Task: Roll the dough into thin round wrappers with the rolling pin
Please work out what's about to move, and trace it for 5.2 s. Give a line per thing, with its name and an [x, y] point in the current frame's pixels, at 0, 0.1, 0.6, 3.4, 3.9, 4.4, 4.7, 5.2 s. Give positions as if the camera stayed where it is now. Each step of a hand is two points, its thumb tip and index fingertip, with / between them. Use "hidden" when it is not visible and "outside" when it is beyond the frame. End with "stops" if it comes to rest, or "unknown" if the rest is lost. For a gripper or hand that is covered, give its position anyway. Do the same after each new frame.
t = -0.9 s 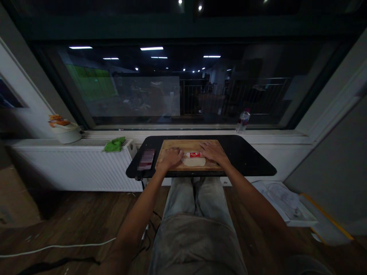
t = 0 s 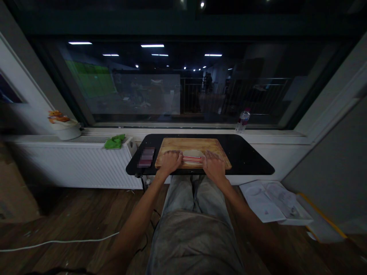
wooden rolling pin with red and white label: [192, 159] [192, 160] [192, 161] [194, 151] [195, 153] stops
left hand: [181, 152]/[179, 156] [181, 153]/[179, 156] [181, 152]/[180, 156] [185, 151]/[183, 149] [186, 148]/[182, 151] unknown

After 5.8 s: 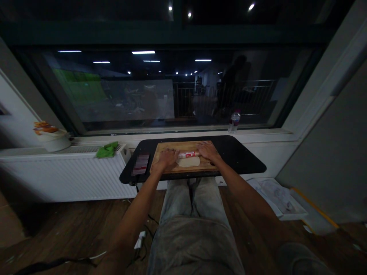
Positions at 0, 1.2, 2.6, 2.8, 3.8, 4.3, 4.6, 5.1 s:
left hand: [177, 159]/[179, 152] [177, 159]/[178, 159] [180, 163]/[178, 157] [179, 160]/[177, 154] [181, 161]/[178, 153] [185, 160]/[180, 155] stops
right hand: [197, 148]/[196, 147] [202, 160]/[200, 154] [199, 163]/[196, 155] [198, 160]/[195, 153] [194, 161]/[193, 154] [191, 161]/[192, 155] [189, 161]/[192, 154] unknown

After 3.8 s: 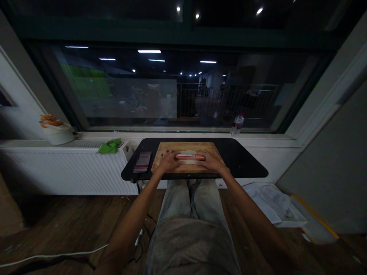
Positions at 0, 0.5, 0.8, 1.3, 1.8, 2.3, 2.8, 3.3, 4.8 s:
left hand: [182, 162]/[180, 153] [186, 161]/[181, 155] [188, 161]/[182, 156] [188, 160]/[182, 155] [185, 161]/[183, 152] [184, 161]/[182, 154] [186, 162]/[182, 157] [181, 160]/[183, 154] [182, 154]/[180, 150]

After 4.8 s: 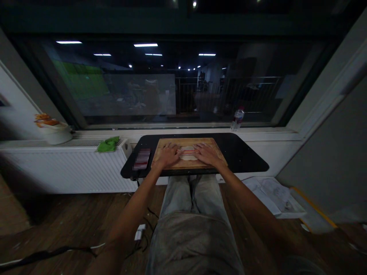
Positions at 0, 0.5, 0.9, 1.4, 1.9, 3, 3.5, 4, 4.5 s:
left hand: [182, 150]/[180, 146] [185, 157]/[181, 148] [187, 156]/[181, 149] [183, 155]/[183, 148] [179, 157]/[182, 151] unknown
right hand: [193, 151]/[192, 145] [192, 158]/[191, 147] [191, 157]/[191, 148] [194, 156]/[191, 148] [196, 160]/[192, 151] [191, 142]/[189, 140] [193, 144]/[195, 146] [193, 155]/[196, 150] [195, 146]/[197, 146]

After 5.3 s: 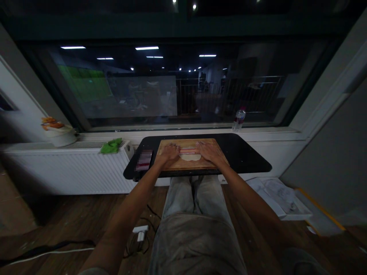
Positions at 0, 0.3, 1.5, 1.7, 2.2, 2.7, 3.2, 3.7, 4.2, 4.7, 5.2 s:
wooden rolling pin with red and white label: [189, 151] [189, 151] [188, 152] [188, 151] [188, 149] [190, 150] [191, 151] [192, 154] [191, 149] [203, 139] [195, 144]
left hand: [178, 149]/[179, 149] [179, 152]/[178, 151] [179, 146]/[178, 143] [178, 143]/[177, 141] [181, 148]/[179, 144] [182, 146]/[180, 143] [182, 146]/[181, 145] [182, 149]/[185, 145] [180, 143]/[175, 138] [202, 158]/[195, 152] [190, 167]/[189, 150]
right hand: [198, 146]/[196, 143] [198, 146]/[196, 144] [198, 149]/[196, 146] [197, 143]/[196, 143] [195, 138]/[194, 139] unknown

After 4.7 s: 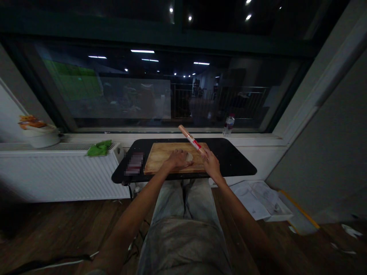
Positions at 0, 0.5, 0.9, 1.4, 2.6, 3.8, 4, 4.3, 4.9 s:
wooden rolling pin with red and white label: [194, 143] [187, 147] [186, 145] [186, 140] [189, 142] [187, 141] [187, 141] [187, 142] [178, 146]
left hand: [193, 162]/[187, 155] [181, 170]/[181, 154] [183, 168]/[183, 153] [188, 176]/[188, 157] [192, 174]/[191, 156] [181, 154]/[184, 153] [177, 158]/[178, 157] [179, 167]/[177, 161] [178, 163]/[176, 163]
right hand: [203, 153]/[201, 147] [199, 155]/[196, 151] [196, 151]/[193, 149] [192, 144]/[190, 149] [196, 146]/[193, 150] [193, 145]/[191, 148] [193, 145]/[192, 147] [192, 147]/[189, 143] [181, 159]/[179, 157]

